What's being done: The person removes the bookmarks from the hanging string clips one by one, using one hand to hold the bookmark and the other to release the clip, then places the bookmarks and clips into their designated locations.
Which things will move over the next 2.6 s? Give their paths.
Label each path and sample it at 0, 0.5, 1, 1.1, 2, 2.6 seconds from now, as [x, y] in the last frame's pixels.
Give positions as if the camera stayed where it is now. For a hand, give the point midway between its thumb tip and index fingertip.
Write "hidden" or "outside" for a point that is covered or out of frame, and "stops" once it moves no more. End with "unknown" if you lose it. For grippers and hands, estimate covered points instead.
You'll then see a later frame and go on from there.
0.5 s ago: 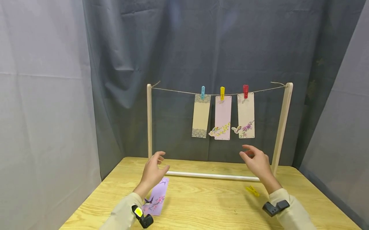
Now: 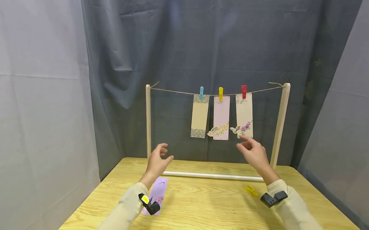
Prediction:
left hand: [176, 150] [183, 145] [190, 142] [191, 141] [196, 134] [198, 132]
right hand: [242, 139] [238, 132] [232, 124] [231, 123] [220, 110] [212, 98]

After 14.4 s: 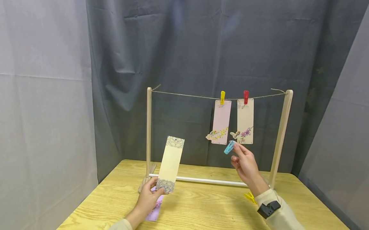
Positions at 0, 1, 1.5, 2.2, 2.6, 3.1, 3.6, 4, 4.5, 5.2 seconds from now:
cream bookmark with gray patterned ends: [171, 165] [162, 170] [157, 177] [153, 179] [154, 180] [154, 181] [156, 185] [156, 187] [157, 191] [157, 193]
light blue clothespin: [229, 148] [235, 157] [244, 165] [249, 171] [255, 176] [257, 178] [259, 183] [260, 186] [261, 191] [261, 193]
left hand: [170, 181] [161, 186] [156, 193] [152, 195] [152, 197] [151, 197] [151, 202] [151, 204] [150, 206] [152, 209]
right hand: [237, 142] [243, 151] [251, 160] [255, 165] [260, 169] [262, 171] [263, 175] [263, 177] [263, 183] [263, 186]

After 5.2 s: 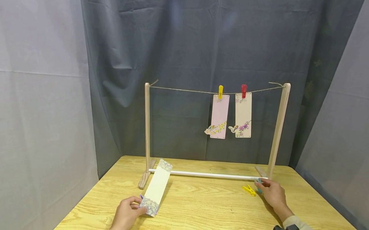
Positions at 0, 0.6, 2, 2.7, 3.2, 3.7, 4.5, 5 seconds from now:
cream bookmark with gray patterned ends: [157, 187] [156, 193] stops

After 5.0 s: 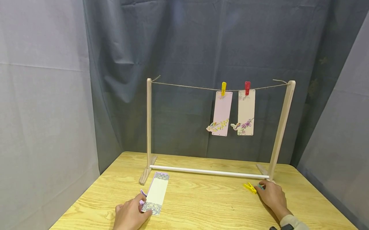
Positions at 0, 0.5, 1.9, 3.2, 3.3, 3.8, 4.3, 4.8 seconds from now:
left hand: [155, 204] [156, 204] [155, 204] [155, 204] [156, 204] [156, 203] [157, 200] [156, 196]
right hand: [260, 183] [260, 183] [260, 183] [261, 183] [260, 183] [261, 181] [261, 177] [257, 168]

